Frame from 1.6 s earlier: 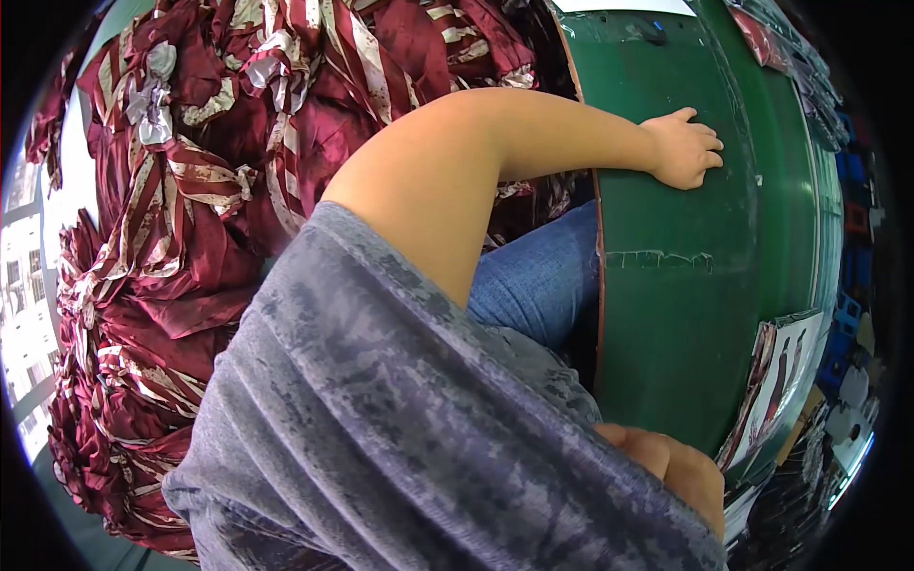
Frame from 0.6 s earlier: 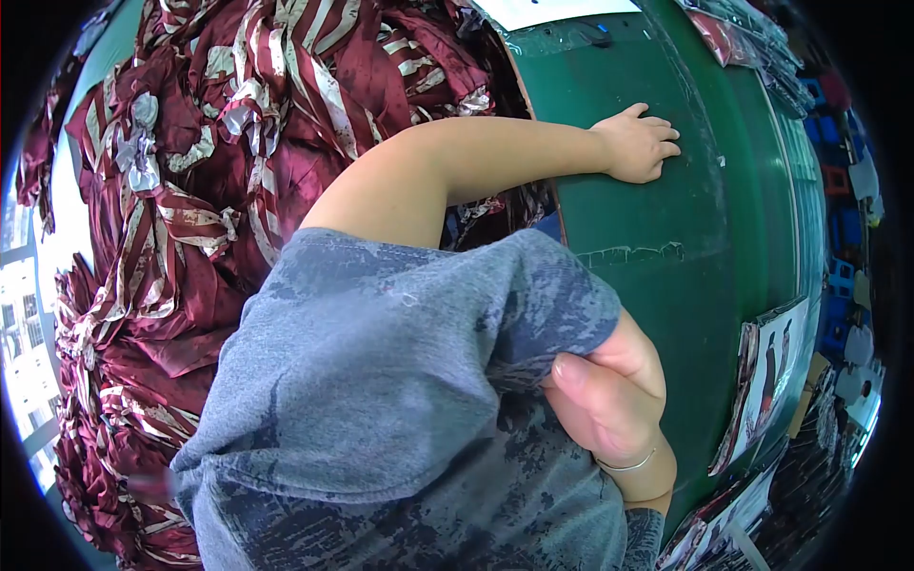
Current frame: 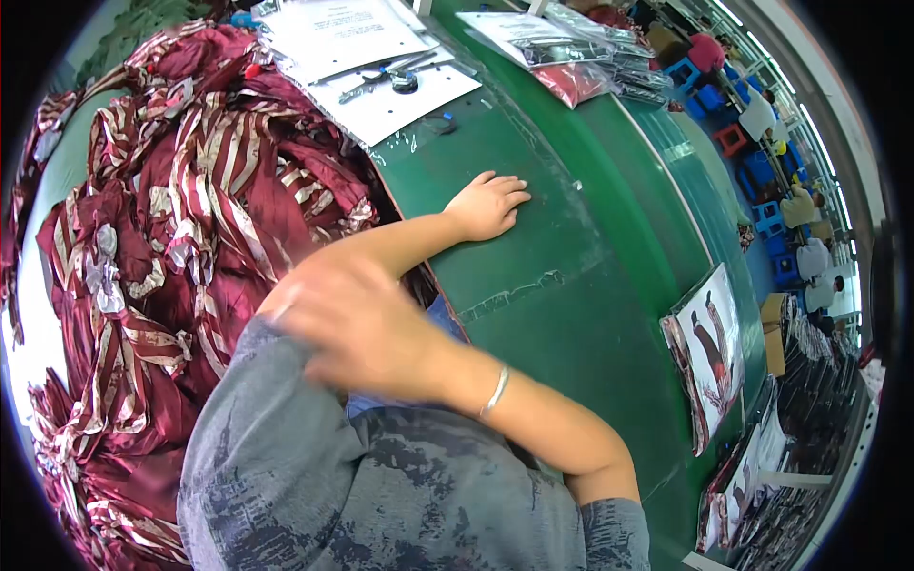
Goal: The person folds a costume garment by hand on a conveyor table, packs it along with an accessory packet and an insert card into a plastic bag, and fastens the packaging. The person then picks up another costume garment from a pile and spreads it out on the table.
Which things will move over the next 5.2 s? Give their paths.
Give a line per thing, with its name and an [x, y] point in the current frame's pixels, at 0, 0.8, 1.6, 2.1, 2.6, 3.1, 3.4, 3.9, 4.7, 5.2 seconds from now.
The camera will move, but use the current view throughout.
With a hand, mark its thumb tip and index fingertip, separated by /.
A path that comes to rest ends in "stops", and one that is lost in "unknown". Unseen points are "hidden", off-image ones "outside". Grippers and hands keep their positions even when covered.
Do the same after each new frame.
clear plastic bag with white printed insert: [528, 39] [528, 39] [540, 69] [634, 262] [608, 332] [629, 329] [662, 310] [537, 84] [375, 84] [375, 84]
clear packet with red and cream mask: [570, 80] [570, 80] [598, 103] [618, 375] [592, 452] [616, 471] [616, 471] [573, 389] [596, 386] [643, 527]
left hand: [512, 214]/[525, 196] [531, 148]/[521, 140] [578, 84]/[576, 87] [598, 367]/[598, 358] [565, 357]/[549, 354] [655, 355]/[765, 344] [688, 234]/[692, 211] [410, 17]/[415, 19] [446, 235]/[450, 216] [480, 293]/[488, 285]
right hand: [312, 377]/[279, 324] [554, 399]/[563, 375] [549, 406]/[553, 382] [647, 407]/[635, 382] [640, 409]/[643, 397] [657, 479]/[659, 468] [738, 457]/[769, 437] [644, 420]/[659, 396] [624, 403]/[632, 392] [668, 562]/[678, 556]

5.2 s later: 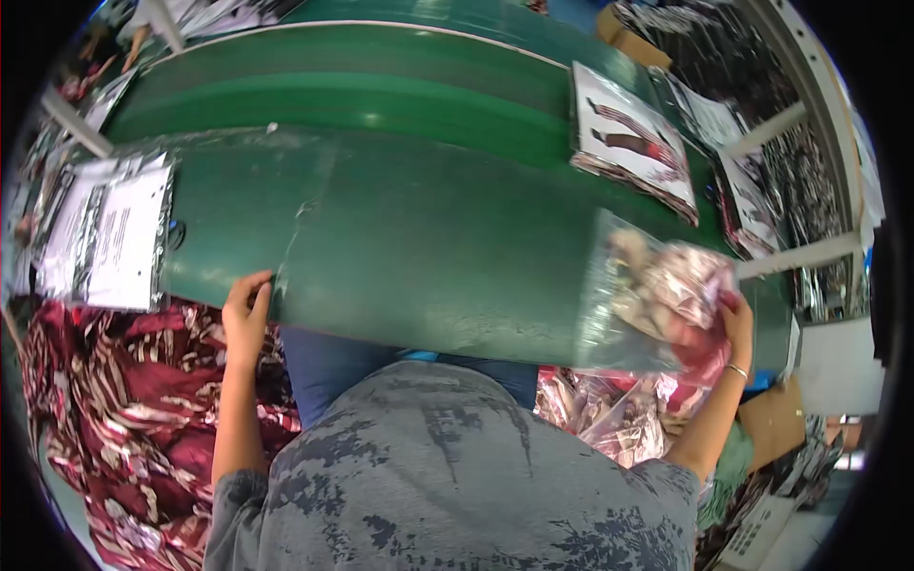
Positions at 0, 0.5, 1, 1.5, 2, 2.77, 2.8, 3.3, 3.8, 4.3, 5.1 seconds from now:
clear packet with red and cream mask: [660, 297] [705, 354] stops
maroon satin costume with cream stripes: [125, 396] [125, 396] [130, 391] [158, 387] [160, 368] [160, 372] [162, 373] [169, 374] [180, 378] [176, 355] [277, 310]
left hand: [264, 287]/[265, 275] [224, 336]/[210, 322] [118, 415]/[109, 429] [210, 403]/[217, 416] [205, 403]/[207, 406] [120, 445]/[116, 443] [121, 448]/[117, 446] [158, 401]/[157, 419] [137, 394]/[143, 402] [135, 363]/[117, 359] [201, 352]/[198, 331]
right hand: [724, 302]/[728, 289] [466, 295]/[456, 266] [432, 308]/[420, 292] [325, 359]/[300, 319] [208, 375]/[215, 380] [241, 412]/[227, 395] [235, 417]/[221, 400] [268, 383]/[251, 362] [262, 418]/[271, 409] [479, 412]/[499, 368] [308, 346]/[305, 309]

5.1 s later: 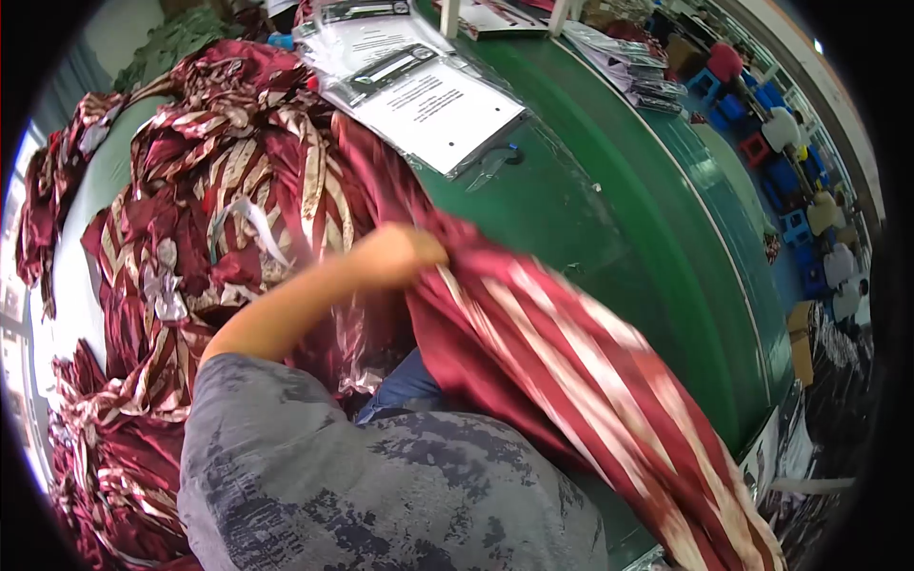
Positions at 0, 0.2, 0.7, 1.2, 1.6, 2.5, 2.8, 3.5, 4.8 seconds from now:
maroon satin costume with cream stripes: [493, 314] [508, 380] [525, 408] [559, 377] [605, 337] [656, 306] [654, 299] [667, 324] [556, 342]
left hand: [419, 274]/[440, 261] [470, 395]/[493, 383] [460, 329]/[474, 292] [494, 220]/[508, 213] [587, 213]/[610, 170] [563, 265]/[580, 189] [519, 235]/[531, 229] [577, 281]/[592, 247] [360, 370]/[377, 376]
right hand: [516, 372]/[535, 347] [614, 432]/[637, 410] [673, 499]/[698, 477] [714, 464]/[718, 460] [779, 469]/[784, 465] [526, 432]/[527, 392] [648, 475]/[647, 469] [681, 476]/[700, 454] outside

